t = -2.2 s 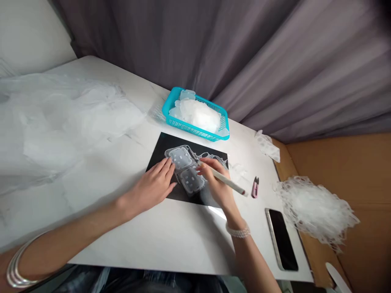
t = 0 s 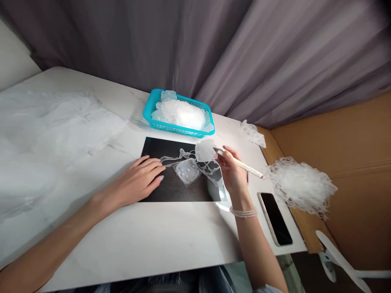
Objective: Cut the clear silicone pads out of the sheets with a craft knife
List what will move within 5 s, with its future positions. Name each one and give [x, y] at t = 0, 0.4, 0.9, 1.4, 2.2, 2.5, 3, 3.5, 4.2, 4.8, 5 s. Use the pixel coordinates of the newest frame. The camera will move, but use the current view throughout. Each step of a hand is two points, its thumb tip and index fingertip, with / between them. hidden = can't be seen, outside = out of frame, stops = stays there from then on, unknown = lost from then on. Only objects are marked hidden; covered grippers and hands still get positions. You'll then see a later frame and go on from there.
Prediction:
white craft knife: [239, 164] [233, 183] [201, 164] [198, 165] [218, 176] [220, 177] [223, 173] [226, 174] [230, 170] [224, 169] [207, 171]
lacy clear silicone sheet remnant: [191, 164] [202, 167] [202, 167] [202, 167] [202, 167] [202, 167] [202, 167] [202, 167] [202, 167] [205, 160] [197, 159]
clear silicone pad: [206, 151] [172, 162] [167, 161] [166, 151] [172, 163] [173, 164] [181, 158] [177, 160] [176, 160] [172, 108] hidden
left hand: [163, 175]/[169, 170] [179, 156]/[183, 159] [178, 159]/[177, 159] [176, 148]/[173, 149] [175, 153]/[183, 154] [174, 152]/[182, 153] [169, 150]/[178, 151] [167, 146]/[182, 152] [170, 151]/[182, 153] [181, 132]/[186, 112] [171, 152]/[176, 144]
right hand: [226, 152]/[224, 148] [214, 158]/[191, 161] [185, 160]/[194, 159] [189, 156]/[197, 159] [187, 162]/[202, 168] [189, 161]/[204, 169] [196, 157]/[208, 167] [202, 155]/[212, 166] [207, 153]/[216, 163] [210, 153]/[218, 162] [198, 160]/[206, 164]

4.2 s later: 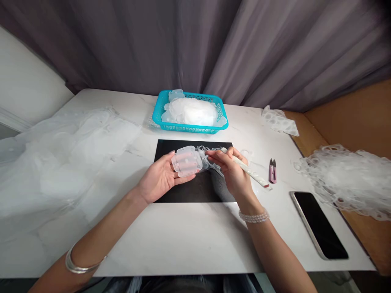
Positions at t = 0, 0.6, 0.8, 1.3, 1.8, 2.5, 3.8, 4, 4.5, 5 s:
white craft knife: [246, 168] [241, 167] [222, 170] [233, 165] [226, 179] [231, 188] [244, 177] [233, 187] [233, 199] [231, 208]
lacy clear silicone sheet remnant: [209, 160] [209, 159] [205, 158] [206, 162] [203, 171] [216, 177] [179, 177] stops
clear silicone pad: [187, 161] [179, 108] hidden hidden hidden hidden hidden hidden hidden hidden
clear silicone pad: [200, 171] [200, 171] [200, 171] [209, 171] [201, 188] [202, 198] [212, 178] [211, 174] stops
left hand: [177, 153]/[191, 153] [189, 131]/[193, 110] [182, 153]/[186, 144] [179, 150]/[182, 152] [170, 165]/[180, 154] [213, 173]/[209, 176] [207, 198]/[204, 181] [207, 201]/[205, 182] stops
right hand: [218, 151]/[229, 161] [222, 150]/[233, 159] [210, 159]/[219, 162] [214, 159]/[224, 160] [223, 169]/[228, 171] [217, 178]/[231, 186] [228, 163]/[216, 166] [215, 181]/[210, 174] [212, 189]/[206, 187] [215, 192]/[208, 192]

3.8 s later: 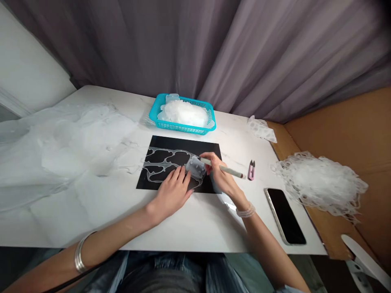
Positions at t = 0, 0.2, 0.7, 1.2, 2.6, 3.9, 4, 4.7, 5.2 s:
white craft knife: [223, 168] [214, 177] [213, 187] [211, 195] [255, 172] [231, 169] [232, 174] [238, 172] [241, 179]
lacy clear silicone sheet remnant: [168, 165] [168, 165] [169, 165] [169, 165] [193, 175] [203, 174] stops
clear silicone pad: [196, 168] [196, 165] [196, 165] [196, 165] [214, 154] [191, 167] [192, 167] [194, 165] [192, 162]
left hand: [192, 188]/[190, 174] [192, 191]/[192, 175] [192, 194]/[192, 178] [190, 192]/[192, 178] [199, 153]/[205, 164] [198, 162]/[196, 145] [197, 161]/[197, 146] [184, 154]/[192, 149] [184, 153]/[194, 154]
right hand: [210, 155]/[202, 159] [199, 171]/[196, 166] [196, 178]/[191, 177] [198, 182]/[193, 182] [230, 158]/[219, 151] [224, 156]/[233, 162] [221, 158]/[232, 166] [211, 160]/[226, 165] [220, 155]/[230, 167]

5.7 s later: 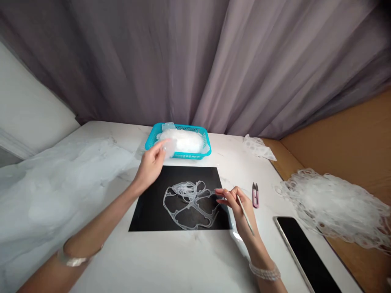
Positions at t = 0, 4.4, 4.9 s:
full sheet of clear silicone pads: hidden [8, 167] outside
left hand: [168, 148]/[172, 140] outside unknown

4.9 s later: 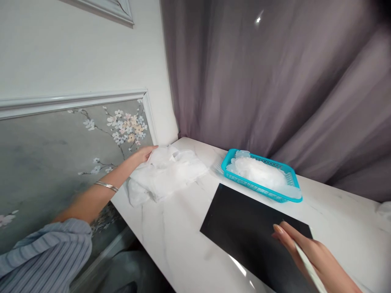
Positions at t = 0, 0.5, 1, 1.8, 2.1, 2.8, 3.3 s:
white craft knife: hidden hidden [338, 169] [288, 199] [298, 194] [352, 213] [381, 228]
full sheet of clear silicone pads: [152, 139] [145, 119] [220, 159] [240, 201] [243, 204] [288, 251] [281, 252]

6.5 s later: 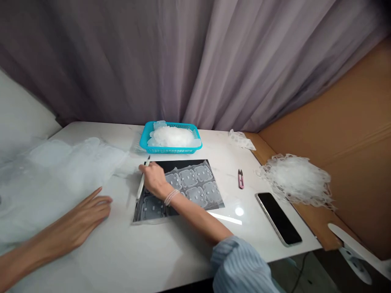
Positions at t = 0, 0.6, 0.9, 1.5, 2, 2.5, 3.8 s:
white craft knife: [142, 181] [235, 191] [230, 185] [210, 179] [210, 189] [196, 194] [220, 177]
full sheet of clear silicone pads: [178, 191] [176, 193] [178, 196] [169, 208] stops
clear silicone pad: [203, 173] [203, 173] [201, 172] [198, 171] [198, 171] [198, 171] [197, 182]
left hand: [102, 210]/[112, 215] [152, 238]/[161, 213] [179, 212]/[182, 196] [193, 189]/[194, 178] [193, 190]/[194, 178] [191, 188]/[193, 178] [202, 181]/[202, 169]
right hand: [143, 175]/[138, 175] [223, 175]/[211, 181] [214, 175]/[210, 174] [197, 173]/[194, 177] [198, 179]/[197, 184] [193, 179]/[190, 173] [205, 171]/[214, 172]

